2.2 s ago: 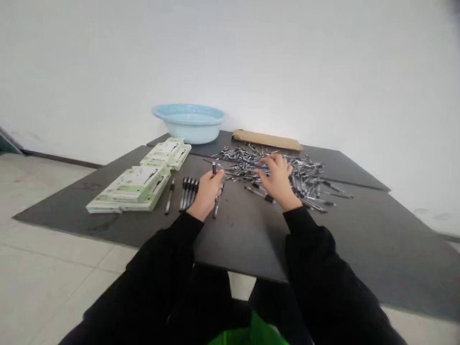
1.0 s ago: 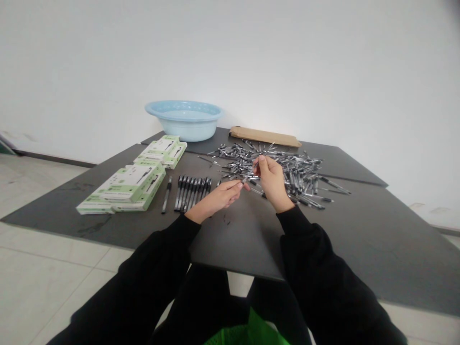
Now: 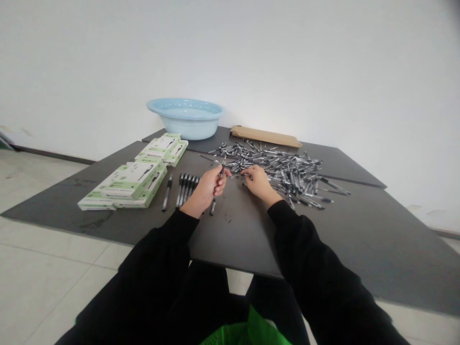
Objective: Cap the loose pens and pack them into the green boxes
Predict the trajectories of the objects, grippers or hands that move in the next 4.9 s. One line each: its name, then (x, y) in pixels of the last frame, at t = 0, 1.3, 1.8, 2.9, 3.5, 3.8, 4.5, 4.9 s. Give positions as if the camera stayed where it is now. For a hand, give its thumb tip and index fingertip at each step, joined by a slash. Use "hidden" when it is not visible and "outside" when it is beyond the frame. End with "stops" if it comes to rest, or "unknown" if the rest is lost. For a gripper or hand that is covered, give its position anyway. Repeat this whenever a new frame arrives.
black gel pen: (220, 177) (222, 180) (222, 179) (223, 180) (226, 180) (229, 180) (231, 184) (232, 184)
left hand: (223, 167)/(230, 176) (225, 170)/(231, 180) (226, 171)/(232, 180) (227, 173)/(232, 182) (228, 175)/(233, 183) (231, 177)/(234, 186) (236, 182)/(237, 192) (236, 182)/(237, 193)

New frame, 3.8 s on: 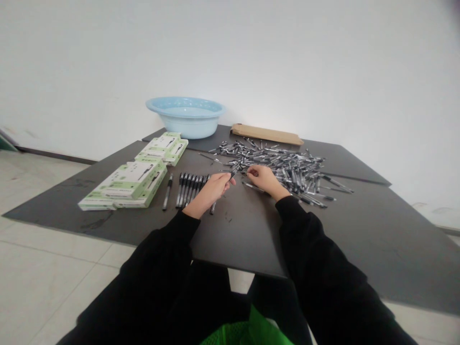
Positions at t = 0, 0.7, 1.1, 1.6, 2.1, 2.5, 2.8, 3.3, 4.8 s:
black gel pen: (229, 179) (231, 183) (232, 183) (234, 182) (234, 182) (234, 186) (233, 189) (233, 182) (233, 182)
left hand: (231, 175)/(234, 185) (236, 180)/(237, 191) (236, 181)/(237, 192) (240, 185)/(238, 190) (241, 185)/(238, 186) (244, 185)/(238, 195) (242, 179)/(241, 190) (242, 177)/(238, 184) (241, 181)/(240, 188)

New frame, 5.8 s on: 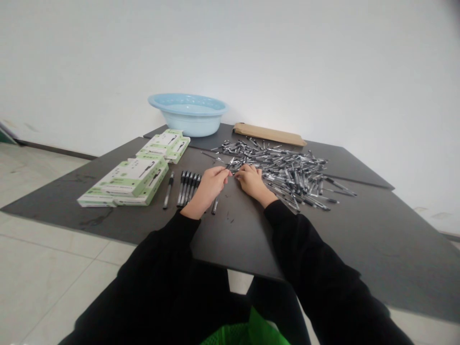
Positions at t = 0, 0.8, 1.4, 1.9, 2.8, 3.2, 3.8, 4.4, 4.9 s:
black gel pen: (226, 174) (233, 177) (233, 177) (234, 178) (232, 178) (235, 176) (231, 180) (218, 194) hidden
black pen cap: (236, 174) (246, 167) (244, 169) (243, 170) (239, 173) (242, 172) (237, 172) (226, 180) hidden
bunch of capped black pens: (190, 188) (190, 188) (190, 188) (190, 188) (190, 188) (190, 188) (190, 188) (194, 191) (204, 192)
left hand: (229, 172)/(231, 178) (235, 181)/(237, 187) (234, 182)/(236, 188) (234, 183)/(237, 189) (235, 182)/(236, 188) (239, 178)/(240, 184) (227, 174)/(233, 178) (190, 187)/(184, 176) (203, 190)/(202, 177)
right hand: (240, 178)/(235, 179) (251, 164)/(249, 160) (250, 164)/(248, 162) (247, 167)/(245, 165) (243, 170)/(243, 169) (244, 167)/(242, 166) (238, 166)/(240, 179) (220, 186)/(219, 185) (214, 187)/(215, 178)

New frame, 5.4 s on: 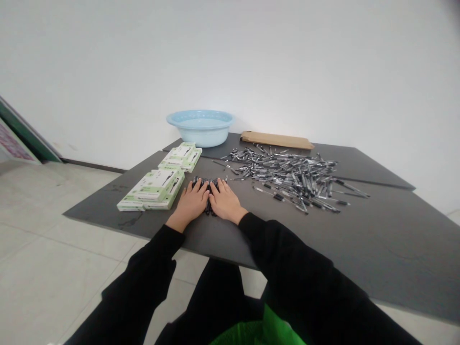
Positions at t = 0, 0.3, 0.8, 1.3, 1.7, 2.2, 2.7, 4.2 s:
bunch of capped black pens: (209, 195) (203, 191) (201, 188) (199, 191) (199, 190) (198, 189) (199, 188) (193, 187)
left hand: (206, 193)/(206, 183) (201, 190)/(205, 181) (208, 186)/(210, 178) (210, 192)/(212, 184) (214, 195)/(217, 183) (212, 197)/(214, 185) (225, 195)/(225, 182) (255, 173)/(260, 178)
right hand: (209, 195)/(211, 183) (205, 191)/(207, 180) (208, 188)/(209, 178) (210, 200)/(213, 187) (217, 191)/(219, 181) (215, 196)/(213, 185) (229, 185)/(222, 180) (271, 193)/(263, 191)

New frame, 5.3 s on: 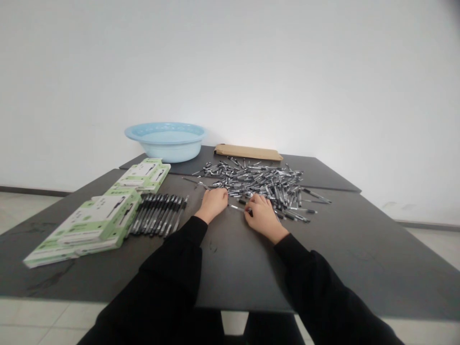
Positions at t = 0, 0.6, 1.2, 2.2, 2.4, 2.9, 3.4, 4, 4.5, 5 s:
black gel pen: hidden (243, 199) (258, 211) (257, 212) (259, 212) (260, 213) (260, 214) (254, 206) (250, 201) (251, 202)
thin pen refill: hidden hidden (283, 203) (292, 193) (303, 185) (299, 186) (284, 193) (280, 208) hidden hidden
black pen cap: hidden hidden hidden hidden hidden hidden hidden hidden (275, 212) (280, 201)
left hand: (224, 195)/(227, 199) (244, 199)/(244, 202) (262, 216)/(258, 222) (261, 214)/(262, 219) (263, 216)/(264, 221) (264, 216)/(265, 221) (265, 216)/(267, 222) (259, 208)/(261, 213) (253, 205)/(257, 204) (256, 202)/(257, 207)
right hand: (247, 211)/(245, 211) (256, 198)/(254, 192) (280, 206)/(279, 209) (284, 196)/(286, 205) (287, 190)/(285, 196) (284, 192)/(284, 197) (278, 198)/(275, 200) (280, 213)/(275, 214) (275, 215)/(274, 218) (278, 203)/(276, 205)

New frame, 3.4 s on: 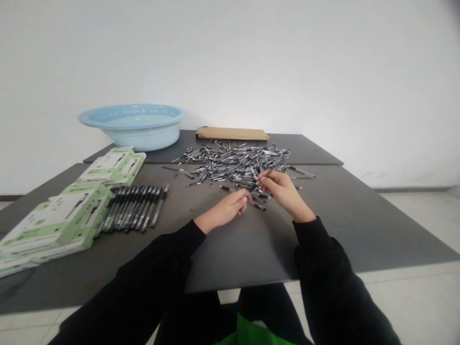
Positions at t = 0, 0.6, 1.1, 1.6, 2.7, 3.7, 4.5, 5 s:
black gel pen: (244, 196) (237, 190) (233, 185) (233, 186) (247, 191) (243, 188) (136, 202) (115, 206)
thin pen refill: (266, 173) (264, 188) hidden hidden hidden hidden hidden hidden
black pen cap: hidden hidden (259, 193) (263, 181) (257, 180) (249, 182) hidden hidden
left hand: (249, 198)/(251, 204) (242, 191)/(245, 195) (236, 188)/(240, 187) (238, 186)/(240, 190) (247, 193)/(247, 203) (241, 194)/(243, 200) (149, 196)/(143, 206) (136, 203)/(127, 208)
right hand: (260, 179)/(257, 181) (264, 193)/(259, 195) (260, 196)/(259, 199) (261, 183)/(260, 186) (262, 177)/(266, 176) (251, 180)/(252, 177) (244, 198)/(240, 199) (245, 198)/(240, 200)

